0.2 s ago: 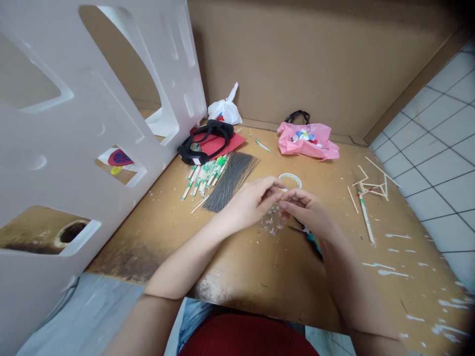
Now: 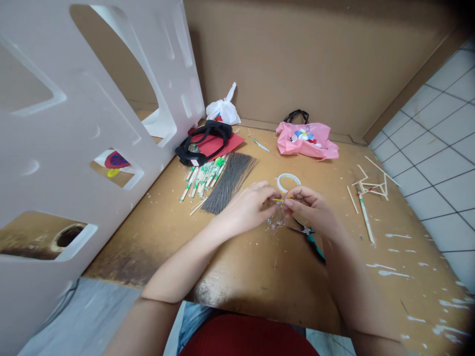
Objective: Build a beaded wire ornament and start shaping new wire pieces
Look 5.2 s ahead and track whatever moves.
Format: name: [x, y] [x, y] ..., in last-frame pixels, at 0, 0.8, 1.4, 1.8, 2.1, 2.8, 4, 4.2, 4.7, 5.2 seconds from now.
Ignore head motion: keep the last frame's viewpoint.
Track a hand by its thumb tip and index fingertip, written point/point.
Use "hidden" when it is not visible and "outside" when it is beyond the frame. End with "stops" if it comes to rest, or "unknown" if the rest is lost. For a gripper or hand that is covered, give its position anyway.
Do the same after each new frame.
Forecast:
yellow twist tie: [278, 201] [287, 205] [286, 201] [290, 203] [293, 201] [290, 205] [282, 202] [281, 199] [282, 196] [286, 199]
left hand: [278, 203]/[281, 201] [281, 201]/[288, 196] [283, 199]/[287, 201] [278, 196]/[282, 198] [273, 199]/[276, 202] [286, 205]/[287, 204] [282, 201]/[285, 199] [276, 194]/[280, 184] [278, 196]/[280, 192] [283, 202]/[288, 197]
right hand: [285, 201]/[286, 202] [285, 208]/[292, 208] [288, 203]/[289, 205] [294, 205]/[302, 207] [301, 204]/[309, 203] [296, 202]/[296, 198] [281, 210]/[282, 208] [286, 202]/[286, 200] [288, 199]/[288, 193] [284, 208]/[283, 206]

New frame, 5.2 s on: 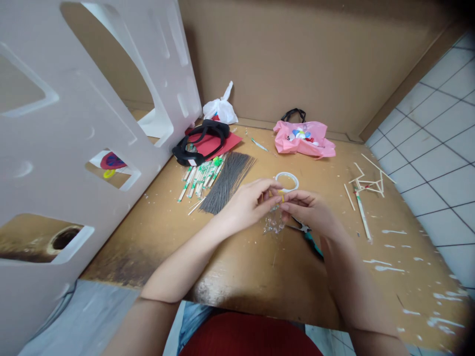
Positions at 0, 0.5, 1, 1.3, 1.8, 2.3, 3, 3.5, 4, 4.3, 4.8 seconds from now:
beaded wire ornament: [275, 220] [276, 220] [276, 219] [277, 217] [283, 216] [285, 218] [289, 208] [288, 215] [285, 204] [285, 202] [285, 193]
yellow twist tie: [283, 198] [282, 204] [284, 206] [285, 202] [286, 200] [285, 199] [293, 197] [286, 193] [282, 185] [277, 183] [275, 171]
left hand: [280, 200]/[285, 195] [280, 204]/[282, 207] [278, 205]/[284, 203] [282, 201]/[288, 198] [284, 199]/[287, 203] [275, 201]/[279, 205] [286, 204]/[281, 195] [285, 214]/[293, 199] [277, 198]/[283, 191] [274, 188]/[282, 187] [272, 182]/[279, 174]
right hand: [281, 206]/[280, 205] [285, 203]/[287, 202] [287, 208]/[293, 206] [289, 205]/[290, 208] [290, 204]/[289, 205] [295, 202]/[299, 203] [300, 193]/[308, 192] [300, 195]/[305, 191] [303, 189]/[294, 180] [300, 194]/[293, 182] [299, 188]/[300, 170]

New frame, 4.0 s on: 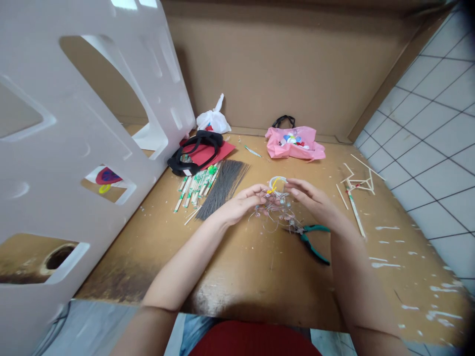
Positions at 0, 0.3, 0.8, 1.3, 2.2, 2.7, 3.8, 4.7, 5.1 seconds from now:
beaded wire ornament: [276, 207] [276, 204] [276, 197] [272, 195] [272, 215] [272, 217] [276, 208] [277, 201] [276, 207]
yellow twist tie: [272, 189] [267, 187] [264, 176] [262, 175] [277, 198] [280, 207] [268, 189] [263, 196] [256, 207]
left hand: [268, 201]/[273, 194] [265, 192]/[272, 191] [262, 187]/[269, 179] [256, 180]/[270, 184] [268, 216]/[278, 201] [274, 202]/[277, 207] [268, 199]/[266, 196] [265, 200]/[266, 195] [272, 205]/[277, 199]
right hand: [291, 192]/[284, 183] [289, 196]/[283, 185] [287, 190]/[288, 174] [281, 194]/[285, 173] [279, 210]/[278, 209] [278, 208]/[277, 205] [294, 195]/[291, 191] [293, 196]/[285, 188] [283, 206]/[276, 195]

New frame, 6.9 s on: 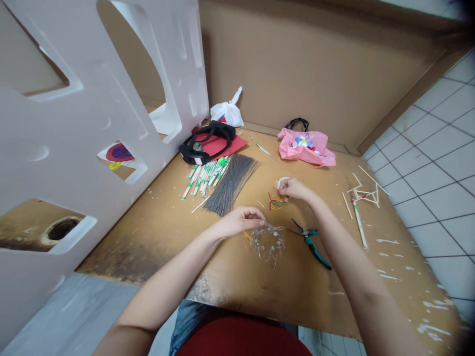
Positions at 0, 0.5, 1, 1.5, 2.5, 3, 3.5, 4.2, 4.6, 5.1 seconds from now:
beaded wire ornament: [266, 241] [265, 232] [264, 230] [264, 229] [268, 228] [267, 235] [272, 235] [273, 242] [271, 243] [271, 245]
yellow twist tie: [248, 236] [246, 232] hidden hidden hidden [261, 245] [265, 248] [270, 251] [271, 257] [271, 261]
red twist tie: [278, 192] [295, 181] [268, 220] [268, 221] [273, 219] [274, 225] [280, 229] [278, 230] [278, 231] [277, 236]
left hand: [267, 224]/[266, 226] [268, 221]/[266, 221] [268, 222]/[268, 223] [266, 220]/[269, 222] [267, 223]/[275, 214] [270, 227]/[274, 226] [269, 225]/[271, 227] [271, 231]/[274, 233] [272, 231]/[274, 232] [274, 232]/[280, 231]
right hand: [280, 193]/[279, 193] [290, 185]/[289, 185] [274, 224]/[270, 228] [274, 224]/[269, 228] [277, 225]/[274, 224] [278, 227]/[276, 226] [283, 230]/[283, 233] [288, 229]/[282, 238] [284, 234]/[278, 228] [276, 239]/[276, 241]

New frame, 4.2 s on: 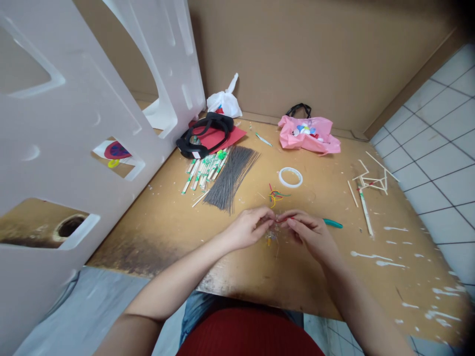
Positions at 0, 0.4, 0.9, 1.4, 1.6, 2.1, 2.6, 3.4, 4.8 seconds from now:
beaded wire ornament: [273, 232] [271, 234] [270, 236] [269, 236] [272, 236] [271, 234] [272, 243] [273, 236] [270, 246]
yellow twist tie: [269, 242] [271, 248] [270, 252] [265, 246] [264, 244] [272, 249] [284, 255] [285, 248] [259, 255]
right hand: [288, 220]/[282, 229] [283, 224]/[278, 219] [276, 230]/[276, 232] [277, 227]/[277, 228] [278, 223]/[280, 223] [278, 228]/[281, 229] [282, 230]/[277, 230] [291, 229]/[290, 228] [281, 235]/[278, 233]

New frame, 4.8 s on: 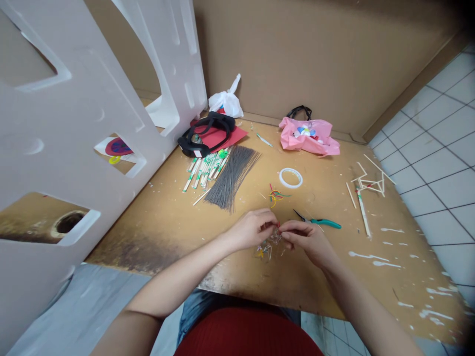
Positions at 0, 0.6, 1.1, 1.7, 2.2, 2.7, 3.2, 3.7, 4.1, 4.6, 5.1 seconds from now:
beaded wire ornament: [272, 244] [276, 248] [276, 249] [273, 246] [273, 249] [271, 251] [269, 253] [273, 244] [281, 232] [284, 215] [283, 213]
yellow twist tie: [260, 253] [267, 258] [266, 261] [268, 252] [270, 255] [264, 252] [262, 255] [265, 253] [280, 247] [275, 205] hidden
red twist tie: [278, 227] [284, 234] [285, 234] [281, 229] [285, 231] [283, 230] [283, 231] [283, 230] [285, 227] [286, 235] hidden
left hand: [273, 227]/[277, 230] [278, 235]/[275, 236] [278, 237]/[276, 236] [277, 230]/[279, 230] [281, 233]/[282, 233] [283, 231]/[285, 230] [281, 232]/[284, 233] [273, 228]/[277, 229] [275, 229]/[279, 229] [279, 235]/[288, 235] [285, 235]/[280, 229]
right hand: [282, 234]/[280, 232] [282, 234]/[283, 233] [286, 236]/[282, 236] [283, 229]/[282, 230] [284, 232]/[289, 231] [288, 235]/[287, 238] [288, 236]/[285, 238] [292, 239]/[289, 241] [292, 228]/[290, 225] [289, 228]/[285, 221] [288, 236]/[282, 224]

